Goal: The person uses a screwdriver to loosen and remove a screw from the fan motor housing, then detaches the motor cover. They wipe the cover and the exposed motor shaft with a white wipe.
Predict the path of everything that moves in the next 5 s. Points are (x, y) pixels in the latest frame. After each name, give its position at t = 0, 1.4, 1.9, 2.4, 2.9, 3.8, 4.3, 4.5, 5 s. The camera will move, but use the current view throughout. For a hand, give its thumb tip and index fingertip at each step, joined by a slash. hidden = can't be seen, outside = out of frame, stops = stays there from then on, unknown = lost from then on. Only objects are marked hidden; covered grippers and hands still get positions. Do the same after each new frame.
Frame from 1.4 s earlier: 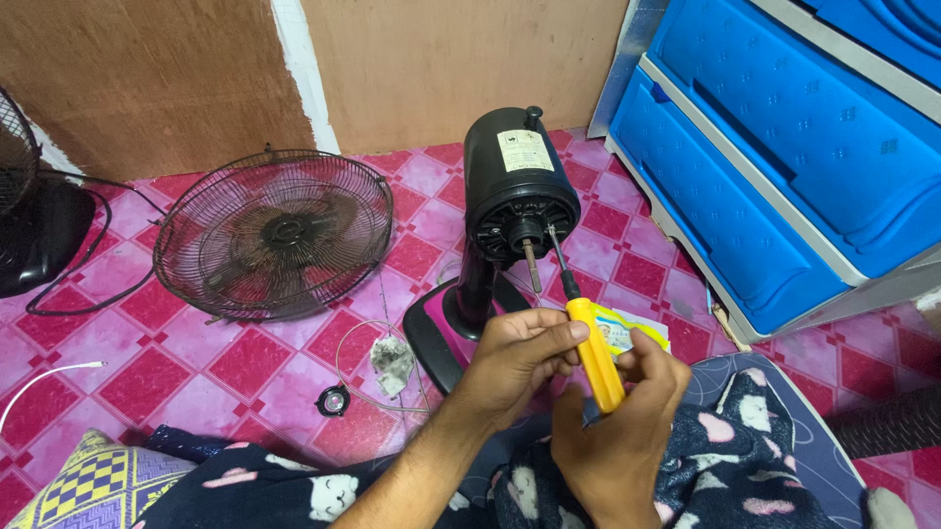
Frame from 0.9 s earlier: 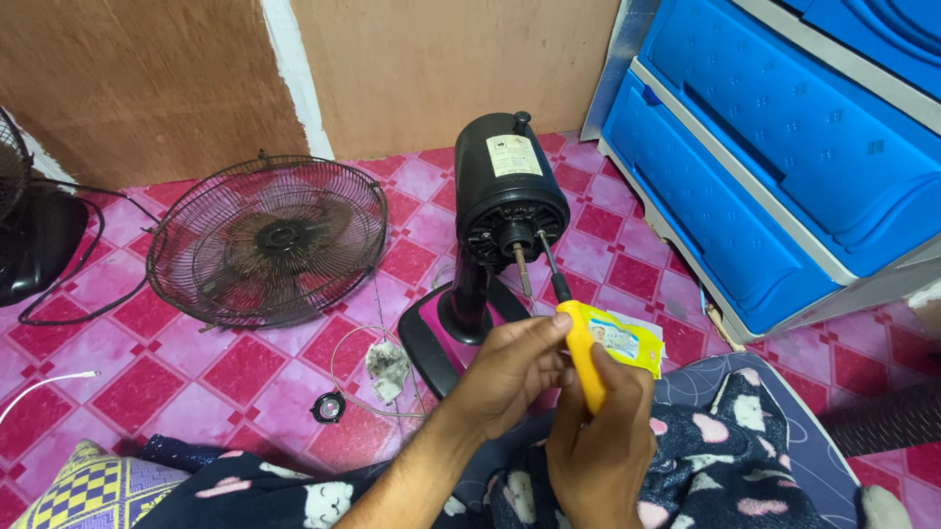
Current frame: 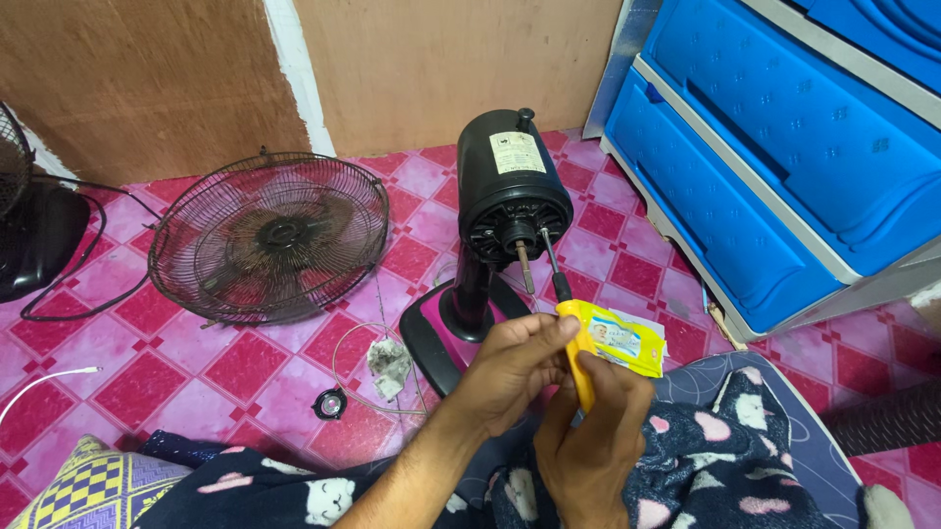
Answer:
yellow-handled screwdriver: (573, 331) (571, 329) (566, 332) (565, 329) (559, 331) stops
left hand: (566, 319)/(584, 335) (568, 328)/(578, 328) (552, 329)/(579, 324) (565, 333)/(577, 326) (541, 317)/(573, 318) (551, 309)/(552, 330) (542, 321)/(560, 335) (542, 312)/(556, 334) (543, 318)/(576, 324)
right hand: (571, 380)/(592, 355) (560, 375)/(600, 365) (593, 378)/(540, 398) (596, 363)/(554, 390) (580, 384)/(557, 393) (571, 386)/(560, 400) (583, 376)/(540, 390) (561, 384)/(546, 391) (591, 377)/(534, 394)

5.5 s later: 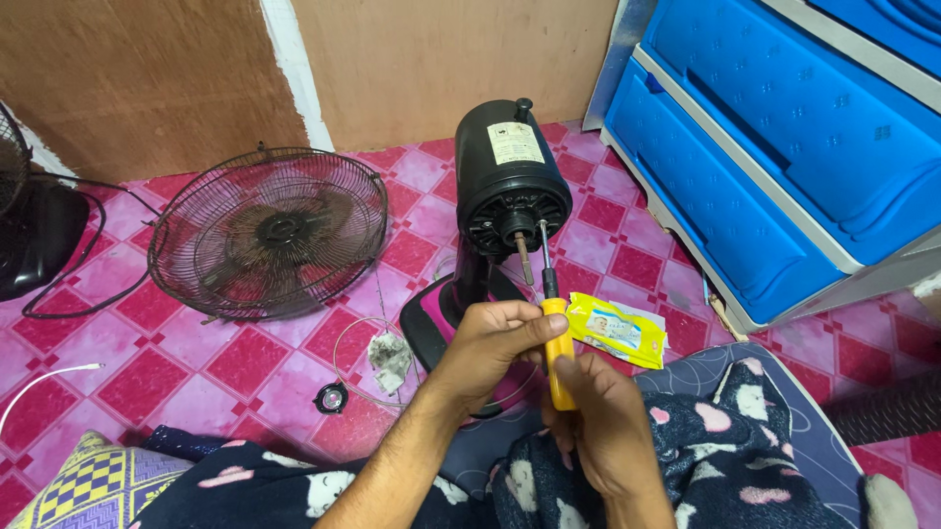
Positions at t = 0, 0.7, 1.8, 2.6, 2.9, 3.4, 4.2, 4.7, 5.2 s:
right hand: (569, 358)/(556, 382) (561, 380)/(552, 396) (546, 375)/(541, 385) (550, 380)/(548, 394) (592, 362)/(533, 379) (559, 381)/(551, 389) (552, 378)/(551, 390) (577, 376)/(542, 383) (599, 365)/(541, 379)

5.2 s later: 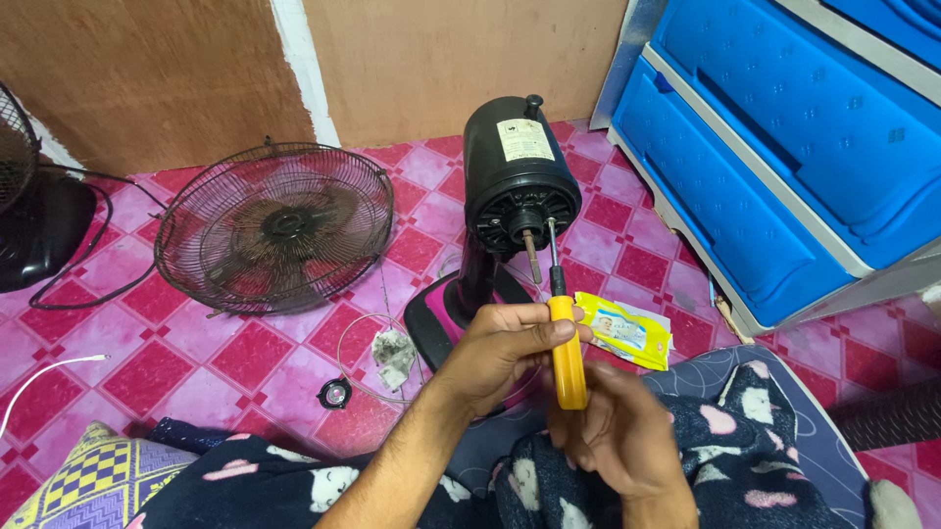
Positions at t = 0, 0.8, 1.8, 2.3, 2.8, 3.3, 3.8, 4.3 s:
left hand: (562, 324)/(580, 319) (565, 326)/(586, 330) (553, 319)/(585, 320) (575, 328)/(580, 334) (550, 314)/(586, 319) (574, 330)/(575, 340) (557, 316)/(580, 320) (570, 331)/(585, 325)
right hand: (608, 365)/(548, 379) (611, 366)/(552, 376) (602, 375)/(548, 397) (581, 367)/(569, 381) (596, 378)/(554, 390) (590, 366)/(558, 378) (596, 373)/(564, 389) (623, 350)/(571, 402)

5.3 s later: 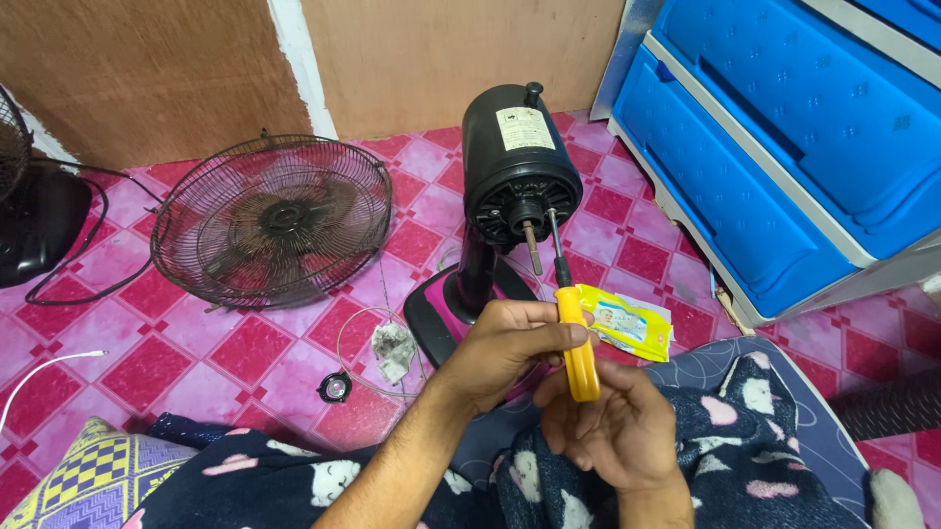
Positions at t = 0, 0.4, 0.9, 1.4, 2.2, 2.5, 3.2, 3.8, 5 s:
left hand: (579, 329)/(592, 327) (576, 327)/(580, 329) (576, 326)/(590, 319) (581, 325)/(584, 325) (587, 330)/(588, 326) (583, 325)/(599, 312) (573, 319)/(585, 327) (579, 321)/(576, 325) (557, 311)/(583, 313)
right hand: (612, 359)/(552, 381) (566, 375)/(553, 375) (615, 367)/(557, 397) (575, 376)/(571, 373) (574, 369)/(564, 374) (616, 365)/(555, 395) (621, 354)/(561, 372) (565, 369)/(559, 372) (600, 368)/(549, 389)

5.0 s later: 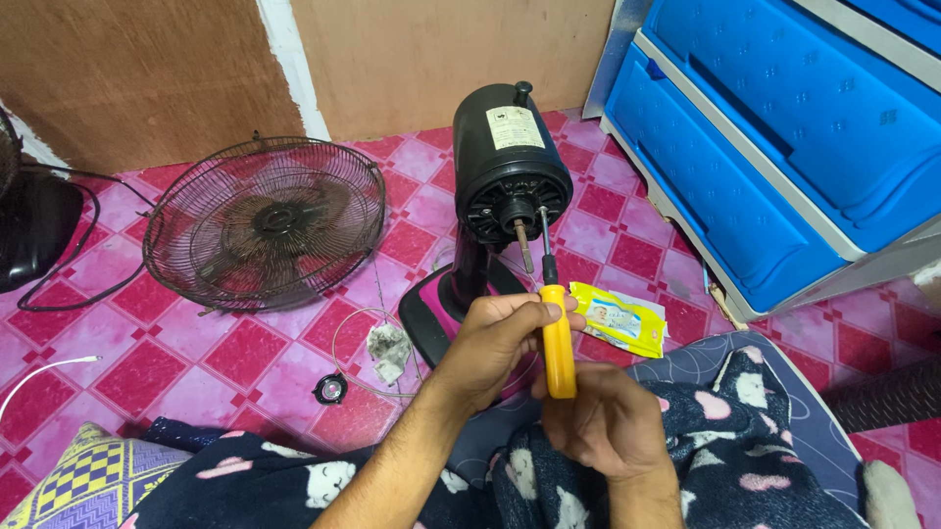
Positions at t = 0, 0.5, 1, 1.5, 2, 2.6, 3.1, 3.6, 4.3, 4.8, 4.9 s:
left hand: (548, 310)/(574, 311) (560, 314)/(566, 320) (548, 296)/(571, 322) (556, 312)/(579, 322) (564, 318)/(560, 331) (548, 298)/(561, 323) (554, 308)/(580, 316) (561, 312)/(562, 324) (557, 307)/(561, 319) (553, 296)/(573, 316) (561, 308)/(565, 324)
right hand: (591, 366)/(542, 387) (556, 367)/(555, 384) (582, 367)/(558, 381) (598, 360)/(536, 378) (562, 369)/(559, 370) (564, 377)/(550, 380) (592, 362)/(532, 377) (560, 361)/(551, 365) (570, 353)/(561, 373) (575, 360)/(553, 368) (568, 366)/(552, 372)

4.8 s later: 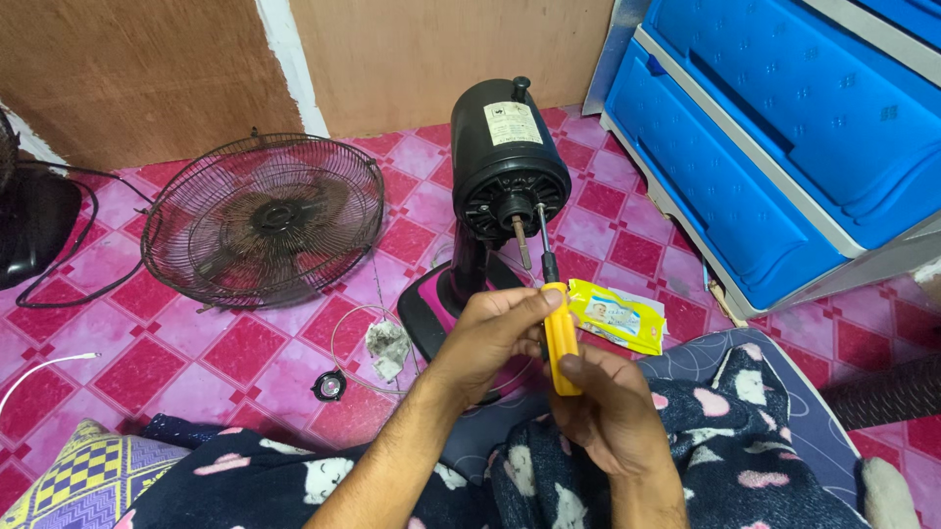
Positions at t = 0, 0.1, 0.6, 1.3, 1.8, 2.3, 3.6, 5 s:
left hand: (551, 292)/(571, 312) (560, 304)/(564, 319) (550, 301)/(577, 312) (558, 306)/(571, 327) (563, 312)/(559, 311) (545, 294)/(562, 322) (553, 300)/(556, 290) (552, 295)/(566, 292)
right hand: (574, 356)/(551, 364) (566, 362)/(550, 368) (588, 355)/(545, 375) (594, 351)/(537, 376) (524, 374)/(541, 382) (590, 342)/(537, 374) (556, 361)/(550, 373) (564, 369)/(552, 373)

